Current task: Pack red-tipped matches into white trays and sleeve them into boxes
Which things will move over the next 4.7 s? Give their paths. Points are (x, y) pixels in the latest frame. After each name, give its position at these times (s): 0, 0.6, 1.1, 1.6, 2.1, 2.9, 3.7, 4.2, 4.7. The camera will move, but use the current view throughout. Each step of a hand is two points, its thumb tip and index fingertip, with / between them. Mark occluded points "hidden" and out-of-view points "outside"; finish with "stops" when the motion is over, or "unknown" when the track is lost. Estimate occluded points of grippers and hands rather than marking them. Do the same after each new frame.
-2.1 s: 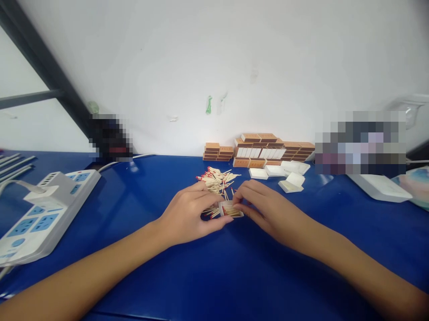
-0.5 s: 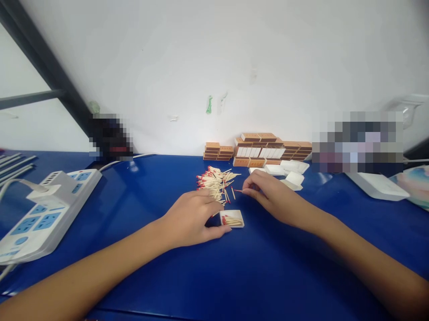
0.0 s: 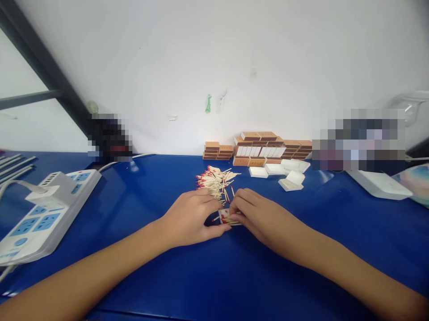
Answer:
red-tipped match: (233, 192) (233, 192) (234, 191) (229, 210) hidden hidden hidden hidden hidden
left hand: (230, 226)/(218, 218) (232, 235)/(223, 221) (231, 230)/(222, 218) (229, 222)/(223, 210) (232, 236)/(224, 222) (229, 225)/(220, 215) (228, 226)/(217, 217) stops
right hand: (233, 213)/(234, 220) (242, 192)/(231, 191) (237, 192)/(242, 197) (235, 203)/(238, 209) (233, 194)/(231, 197) (236, 211)/(238, 218) (239, 213)/(240, 221) (233, 217)/(235, 220) (234, 217)/(238, 222)

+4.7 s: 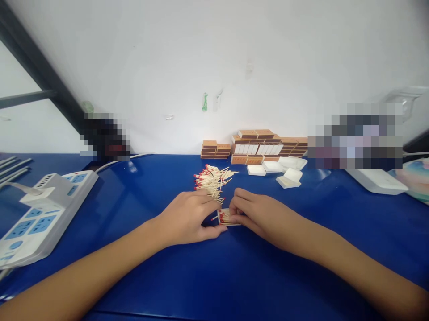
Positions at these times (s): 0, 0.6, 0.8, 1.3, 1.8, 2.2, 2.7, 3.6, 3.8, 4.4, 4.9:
white match tray: (229, 217) (228, 217) (229, 217) (228, 218) (227, 218) (229, 218) (232, 214) (232, 218) (227, 211) (224, 202) (225, 198)
red-tipped match: hidden hidden hidden hidden hidden hidden hidden (233, 177) (238, 176) (232, 185) (228, 191)
left hand: (225, 227)/(214, 218) (226, 228)/(213, 218) (226, 228)/(215, 217) (224, 227)/(215, 218) (226, 228)/(216, 218) (226, 229)/(215, 218) (230, 230)/(221, 217) (228, 230)/(219, 217) (224, 221)/(215, 212) (220, 210)/(214, 200) (221, 209)/(214, 197)
right hand: (231, 215)/(236, 220) (234, 217)/(238, 222) (236, 215)/(238, 221) (227, 226)/(234, 229) (227, 222)/(232, 228) (233, 215)/(235, 221) (242, 188)/(242, 189) (241, 175)/(244, 180) (245, 175)/(249, 180) (242, 182)/(243, 186) (237, 192)/(239, 195)

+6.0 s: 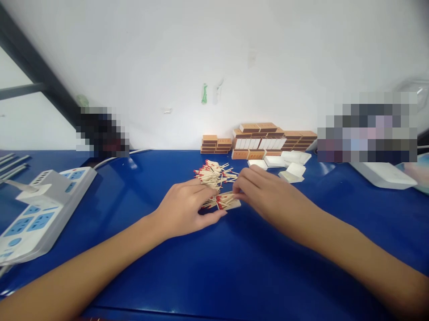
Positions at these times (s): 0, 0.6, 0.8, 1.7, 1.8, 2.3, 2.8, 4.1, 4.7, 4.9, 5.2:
white match tray: (229, 202) (229, 205) (230, 205) (229, 207) (229, 207) (228, 207) (226, 210) (229, 203) (237, 226) (234, 221) (234, 218)
red-tipped match: hidden hidden hidden hidden hidden hidden hidden (231, 184) (231, 175) (227, 175) (230, 177)
left hand: (224, 210)/(218, 196) (226, 215)/(218, 203) (226, 216)/(218, 205) (226, 216)/(219, 205) (227, 217)/(219, 206) (226, 216)/(217, 207) (226, 219)/(214, 210) (224, 213)/(219, 201) (230, 236)/(226, 220) (229, 233)/(224, 218) (230, 230)/(223, 216)
right hand: (239, 188)/(241, 195) (237, 196)/(239, 200) (235, 198)/(235, 201) (238, 202)/(240, 209) (238, 201)/(240, 208) (233, 205)/(234, 209) (228, 214)/(230, 220) (237, 184)/(240, 189) (237, 178)/(237, 177) (233, 176)/(235, 177) (237, 176)/(239, 179)

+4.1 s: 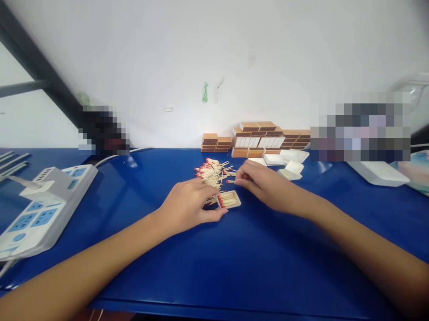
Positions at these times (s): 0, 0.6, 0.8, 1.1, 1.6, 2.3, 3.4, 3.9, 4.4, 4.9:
white match tray: (229, 200) (236, 222) (234, 216) (234, 214) (230, 203) (230, 205) (228, 208) (231, 207) (237, 211) (229, 201)
red-tipped match: (231, 181) (230, 173) (226, 173) (230, 175) (228, 199) hidden hidden hidden hidden hidden
red-tipped match: hidden hidden hidden hidden (235, 171) (235, 171) (235, 171) (235, 171) (236, 172) (227, 197)
left hand: (225, 209)/(219, 197) (230, 231)/(226, 216) (229, 228)/(225, 214) (230, 225)/(224, 212) (225, 211)/(215, 203) (226, 213)/(218, 205) (226, 217)/(213, 209) (227, 215)/(218, 206) (230, 219)/(224, 208) (226, 210)/(218, 200)
right hand: (237, 181)/(240, 186) (237, 176)/(237, 174) (233, 174)/(234, 175) (237, 174)/(238, 177) (235, 198)/(236, 203) (244, 202)/(251, 210) (231, 207)/(239, 212) (238, 189)/(242, 193) (240, 169)/(244, 173) (232, 196)/(238, 204)

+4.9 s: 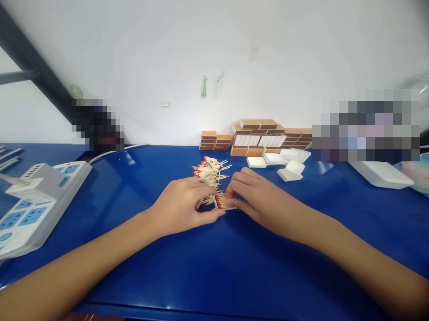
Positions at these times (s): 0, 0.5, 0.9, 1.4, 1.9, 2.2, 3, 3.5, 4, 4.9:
white match tray: (226, 202) (211, 175) (207, 174) (210, 179) (207, 177) (207, 176) (211, 179) (212, 184) (212, 183) (215, 187)
red-tipped match: hidden hidden hidden (224, 196) (228, 203) (217, 220) hidden hidden hidden hidden
small bunch of red-tipped matches: hidden (212, 209) (212, 209) (212, 209) (212, 209) (212, 209) (213, 211) (221, 209) (219, 207) (228, 204)
left hand: (223, 211)/(215, 200) (207, 186)/(201, 175) (204, 182)/(197, 173) (208, 188)/(199, 178) (206, 185)/(198, 175) (206, 185)/(199, 174) (207, 186)/(200, 177) (210, 193)/(203, 180) (210, 192)/(203, 179) (212, 196)/(204, 184)
right hand: (229, 197)/(235, 205) (232, 184)/(231, 189) (219, 205)/(218, 205) (231, 194)/(234, 199) (226, 196)/(222, 198) (217, 212)/(220, 216) (219, 208)/(220, 209) (227, 206)/(234, 211) (222, 205)/(230, 209) (232, 195)/(236, 200)

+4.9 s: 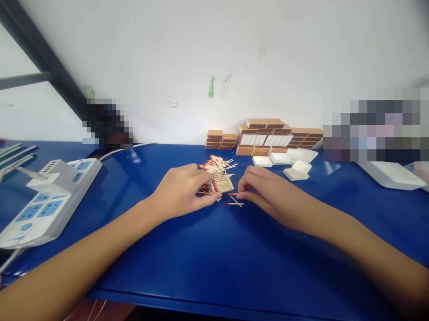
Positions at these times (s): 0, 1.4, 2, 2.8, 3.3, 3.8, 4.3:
white match tray: (222, 185) (233, 196) (223, 180) (234, 196) (233, 194) (230, 186) (231, 186)
small bunch of red-tipped matches: (235, 202) hidden (232, 201) (232, 190) hidden hidden hidden
left hand: (219, 193)/(211, 182) (230, 204)/(223, 193) (221, 191)/(215, 179) (229, 206)/(227, 189) (229, 204)/(225, 189) (224, 195)/(221, 182) (227, 199)/(224, 183)
right hand: (239, 193)/(243, 197) (238, 188)/(239, 191) (236, 203)/(244, 204) (240, 189)/(244, 192) (240, 194)/(241, 197) (258, 164)/(260, 168) (278, 155)/(281, 160)

